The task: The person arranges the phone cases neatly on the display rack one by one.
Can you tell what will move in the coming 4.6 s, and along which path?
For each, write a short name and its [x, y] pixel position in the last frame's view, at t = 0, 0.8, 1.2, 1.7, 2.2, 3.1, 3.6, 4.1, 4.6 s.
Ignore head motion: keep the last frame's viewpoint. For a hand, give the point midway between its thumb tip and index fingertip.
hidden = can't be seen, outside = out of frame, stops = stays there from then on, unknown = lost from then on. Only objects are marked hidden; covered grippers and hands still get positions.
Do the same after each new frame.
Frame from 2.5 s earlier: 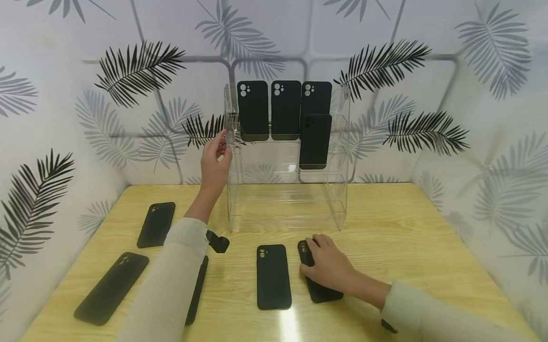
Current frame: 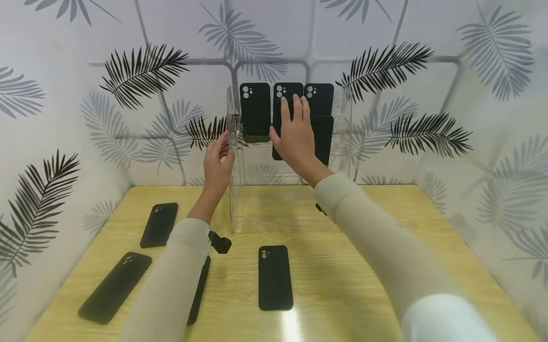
black phone case: [288, 130] [288, 136] [287, 141] stops
black phone case: [275, 277] [275, 277] [275, 277] [275, 277] [275, 277] [275, 277] [274, 276] [276, 277] [273, 250]
right hand: [279, 117] [279, 124] [278, 128] [280, 135] [279, 178] [263, 243] [260, 251] [262, 252] [260, 228]

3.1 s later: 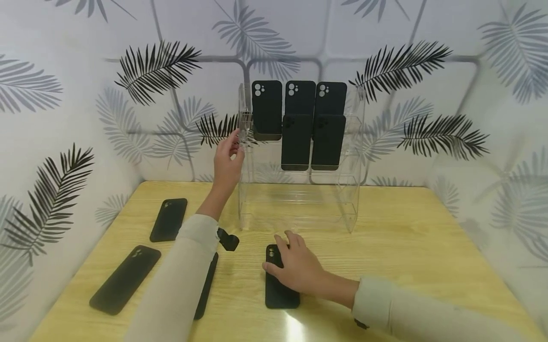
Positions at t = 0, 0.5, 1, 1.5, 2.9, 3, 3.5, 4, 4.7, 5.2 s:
black phone case: [282, 276] [282, 276] [283, 276] [282, 250] [267, 126] [266, 124] [266, 123] [261, 132] [261, 142] [259, 142]
right hand: [272, 242] [269, 250] [270, 251] [269, 227] [260, 113] [259, 111] [256, 111] [251, 120] [252, 131] [286, 128]

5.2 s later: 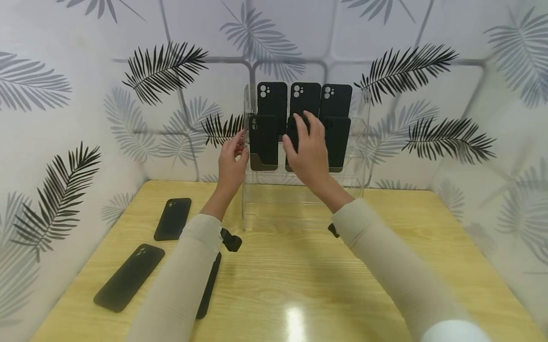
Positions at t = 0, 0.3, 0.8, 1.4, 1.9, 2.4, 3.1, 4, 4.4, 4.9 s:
black phone case: [203, 284] [203, 284] [203, 284] [203, 284] [203, 284] [203, 284] [201, 283] [247, 246] [285, 210] [319, 171]
left hand: [249, 142] [249, 142] [249, 142] [247, 146] [228, 191] [222, 242] [226, 253] [265, 216] [295, 184] [328, 152]
right hand: [291, 129] [332, 133] [360, 154] [359, 161] stops

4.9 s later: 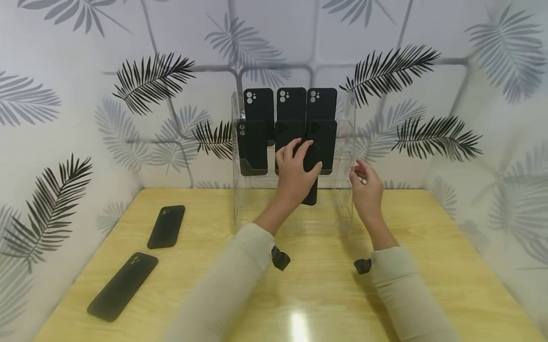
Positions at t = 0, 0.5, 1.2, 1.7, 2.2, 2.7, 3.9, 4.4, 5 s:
black phone case: [305, 174] [318, 165] [318, 173] stops
black phone case: [166, 227] [166, 227] [166, 227] [166, 227] [166, 227] [166, 227] [168, 225] [167, 226] [174, 213]
left hand: [315, 154] [327, 149] [330, 155] [328, 158] [306, 155] [257, 163] [191, 200] [191, 205] [195, 191]

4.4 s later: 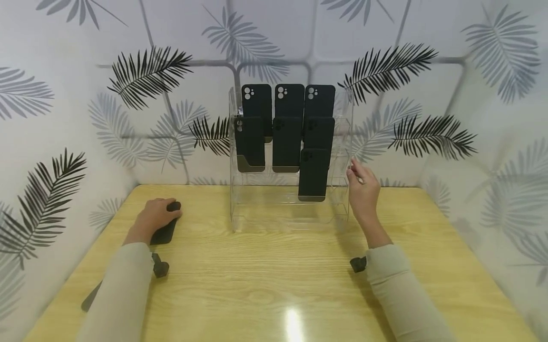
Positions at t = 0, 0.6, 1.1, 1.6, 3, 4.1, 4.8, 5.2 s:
black phone case: [164, 223] [170, 210] [191, 195] [230, 191] [281, 168] [284, 174] stops
left hand: [187, 202] [191, 188] [210, 173] [247, 169] [294, 151] [290, 158] [227, 185] [185, 215]

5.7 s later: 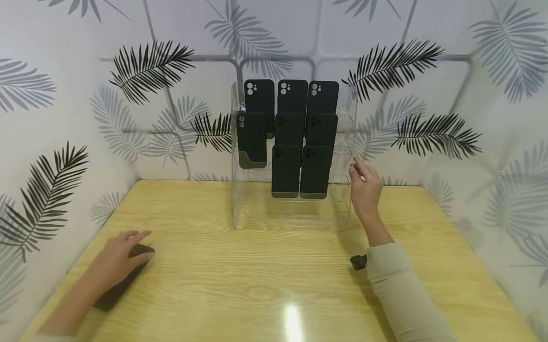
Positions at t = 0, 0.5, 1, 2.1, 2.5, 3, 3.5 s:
black phone case: [121, 277] [122, 278] [125, 280] [219, 204] [242, 179] [256, 157] [257, 164]
left hand: [164, 237] [164, 246] [166, 246] [239, 183] [258, 158] [269, 136] [269, 144]

